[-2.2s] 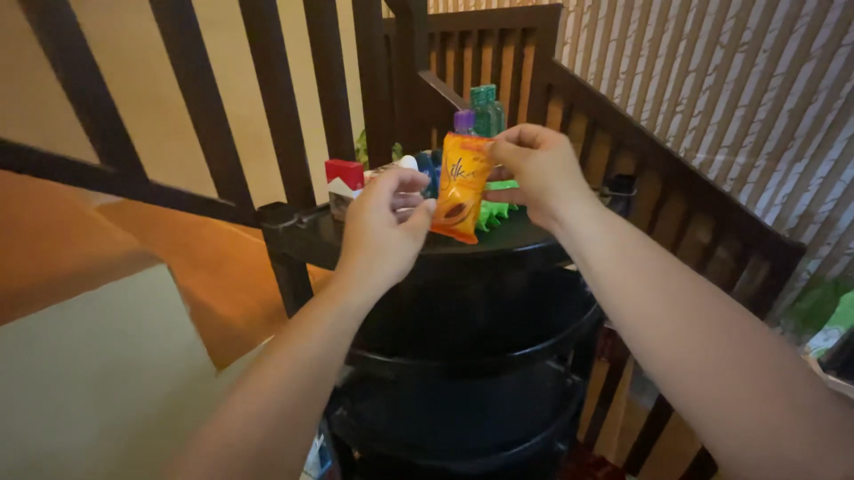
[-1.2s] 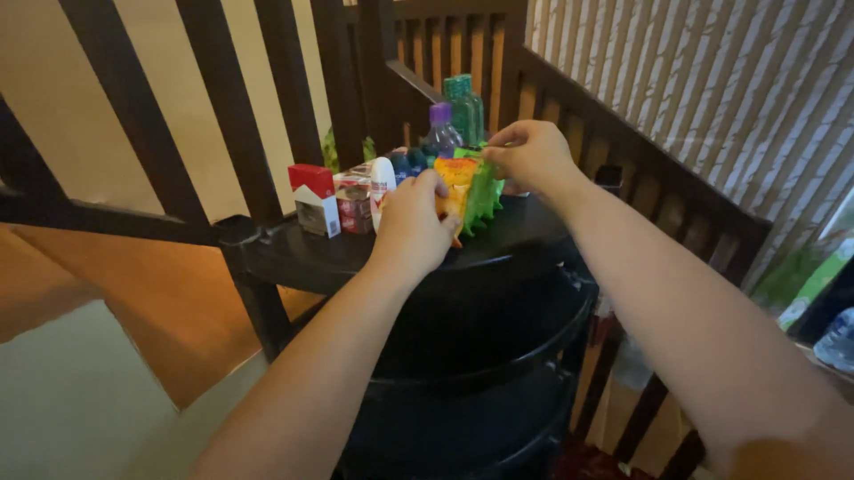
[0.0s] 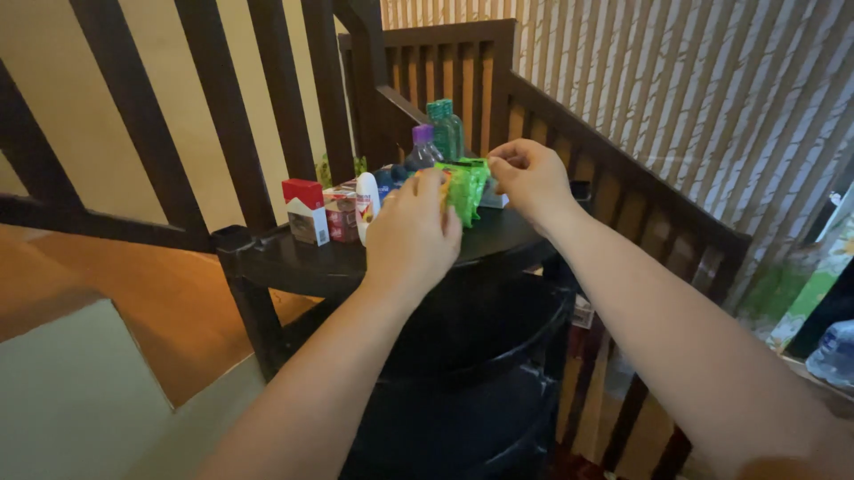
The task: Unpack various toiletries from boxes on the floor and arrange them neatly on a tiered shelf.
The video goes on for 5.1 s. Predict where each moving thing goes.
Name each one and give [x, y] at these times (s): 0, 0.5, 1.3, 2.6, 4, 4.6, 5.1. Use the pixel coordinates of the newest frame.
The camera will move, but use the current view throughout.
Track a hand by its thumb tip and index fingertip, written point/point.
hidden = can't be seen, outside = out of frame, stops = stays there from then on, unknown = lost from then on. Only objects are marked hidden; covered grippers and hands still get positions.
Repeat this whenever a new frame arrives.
orange Silka soap packet: [442, 189] [436, 223] stops
left hand: [451, 214]/[438, 179] [542, 319]/[537, 284] outside outside outside outside outside
right hand: [490, 162]/[489, 160] [565, 245]/[553, 244] outside outside outside outside outside

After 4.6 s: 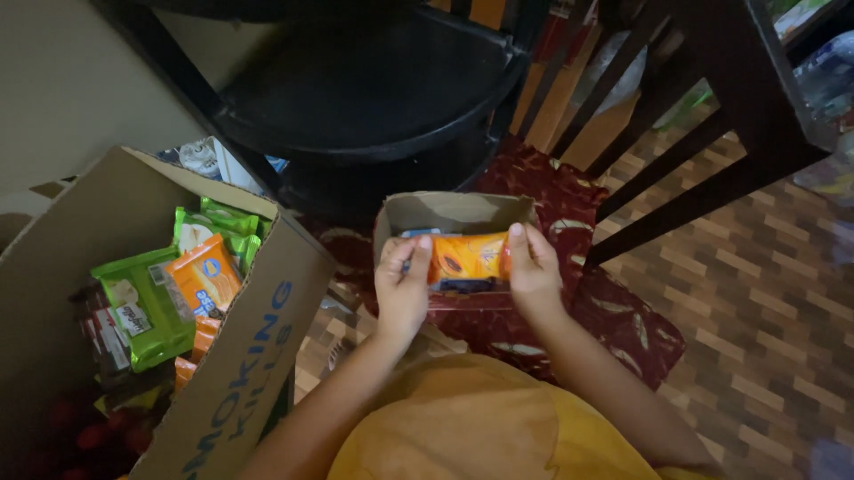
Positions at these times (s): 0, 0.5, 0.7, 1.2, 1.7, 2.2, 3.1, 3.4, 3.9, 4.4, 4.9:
orange Silka soap packet: [470, 256] [477, 263] [477, 266] [499, 284] [504, 243] [499, 239] [414, 95] outside outside outside outside
left hand: [425, 240]/[434, 239] [428, 245]/[419, 234] [431, 252]/[423, 241] [494, 299]/[489, 264] [497, 248]/[495, 234] [485, 222]/[487, 220] [381, 47]/[397, 56] outside outside outside outside
right hand: [510, 232]/[497, 241] [527, 232]/[510, 246] [530, 230]/[516, 247] [478, 273]/[492, 270] [524, 245]/[515, 230] [523, 233]/[511, 222] [447, 35]/[448, 39] outside outside outside outside

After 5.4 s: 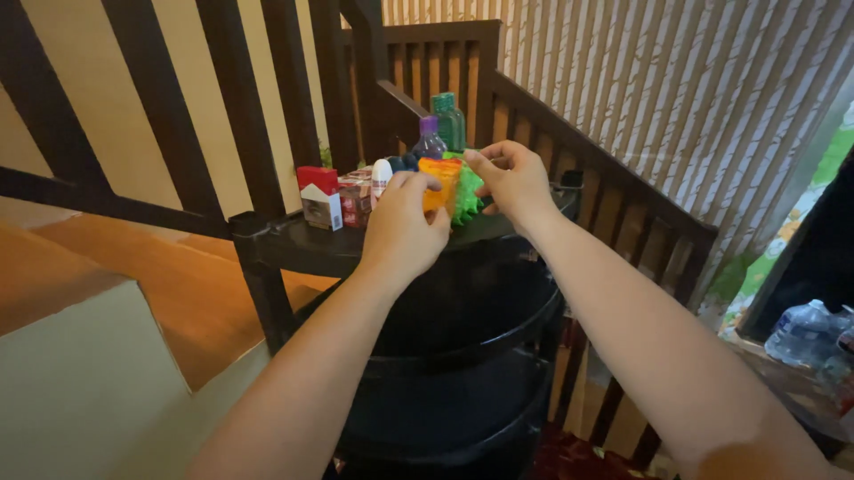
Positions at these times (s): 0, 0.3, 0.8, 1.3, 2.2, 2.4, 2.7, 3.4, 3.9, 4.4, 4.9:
orange Silka soap packet: [439, 187] [437, 176] [465, 206] hidden hidden hidden hidden hidden hidden hidden hidden
left hand: [440, 212]/[434, 187] [483, 217]/[481, 191] [548, 305]/[547, 279] [543, 475]/[543, 453] outside outside outside outside outside outside outside
right hand: [469, 154]/[475, 161] [487, 170]/[492, 173] [562, 270]/[561, 268] [580, 432]/[574, 429] outside outside outside outside outside outside outside

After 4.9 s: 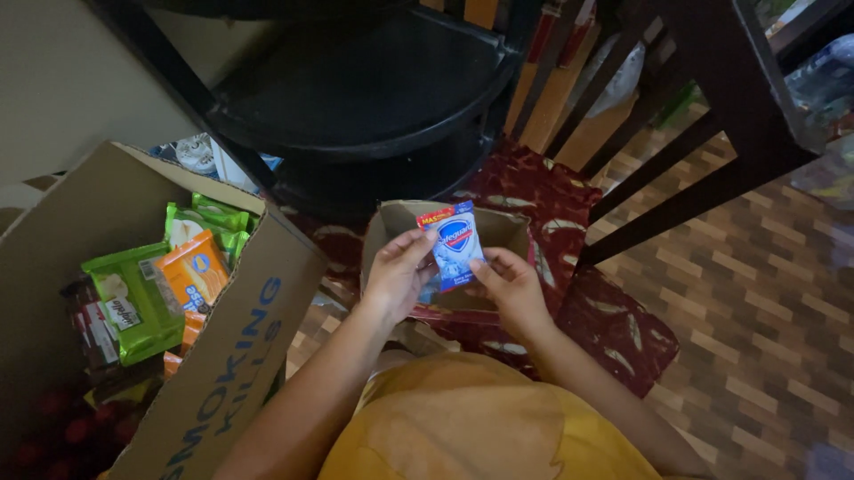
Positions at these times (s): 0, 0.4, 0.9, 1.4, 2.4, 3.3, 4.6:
blue and white Safeguard soap packet: [452, 247] [464, 264] [492, 257] [511, 268] [500, 255] [492, 245] [464, 126]
left hand: [427, 234]/[430, 233] [446, 246]/[449, 245] [469, 276]/[472, 266] [476, 281]/[487, 274] [481, 291]/[477, 277] [489, 256]/[488, 246] [425, 76]/[456, 102]
right hand: [478, 264]/[474, 256] [471, 260]/[471, 243] [499, 251]/[503, 235] [520, 280]/[491, 243] [502, 249]/[496, 231] [529, 246]/[510, 236] [489, 83]/[486, 83]

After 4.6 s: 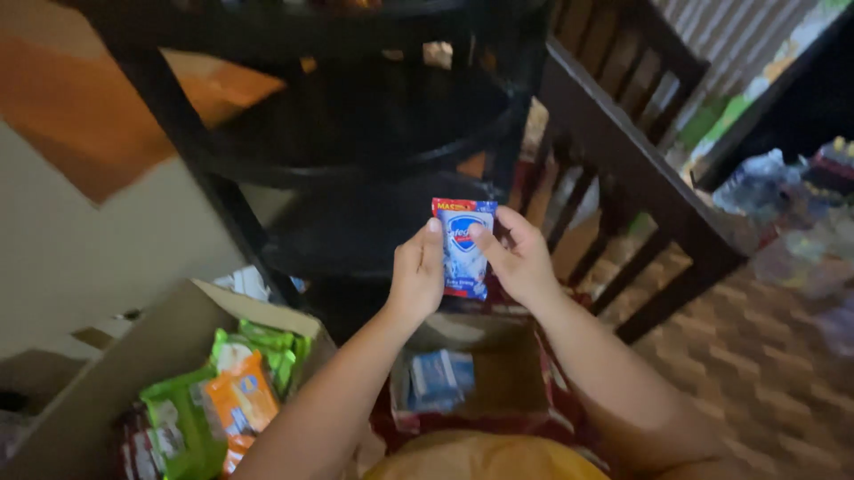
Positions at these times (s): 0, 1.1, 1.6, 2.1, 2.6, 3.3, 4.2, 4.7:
blue and white Safeguard soap packet: [463, 248] outside outside outside outside stops
Happy cotton buds pack: [442, 373] [442, 373] [442, 373] [442, 373] [442, 373] [442, 373] [442, 373] [401, 359]
left hand: [433, 222]/[457, 235] outside outside outside outside [442, 275]/[444, 260] [440, 411]/[437, 410] [447, 429]/[440, 432]
right hand: [481, 223]/[479, 221] outside outside outside outside [491, 264]/[492, 251] [472, 406]/[473, 398] [443, 397]/[438, 369]

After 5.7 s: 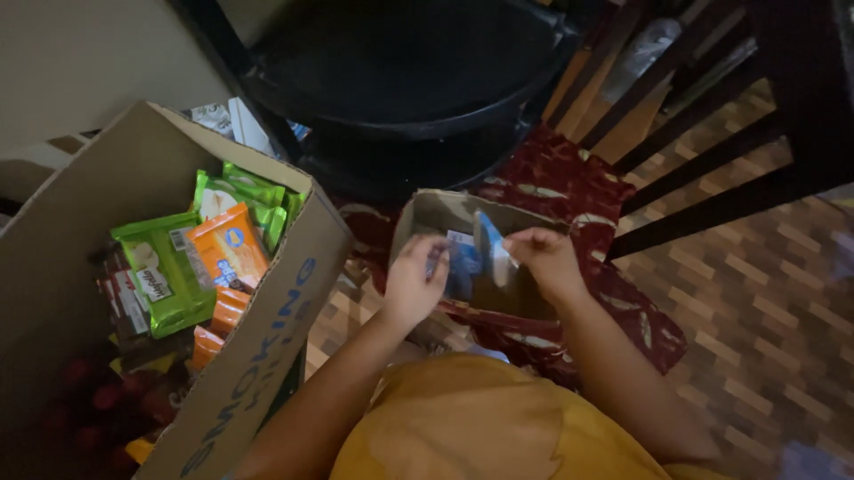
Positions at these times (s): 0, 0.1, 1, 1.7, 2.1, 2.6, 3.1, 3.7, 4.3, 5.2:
Happy cotton buds pack: [494, 249] [507, 259] [584, 246] [619, 236] [681, 59] outside outside outside outside outside
left hand: [448, 255]/[445, 239] [457, 250]/[444, 224] [505, 241]/[506, 229] [520, 205]/[526, 202] [554, 57]/[565, 52] outside outside outside outside outside
right hand: [509, 246]/[510, 245] [522, 238]/[520, 237] [541, 263]/[539, 242] [604, 213]/[584, 209] [626, 140]/[626, 117] outside outside outside outside outside

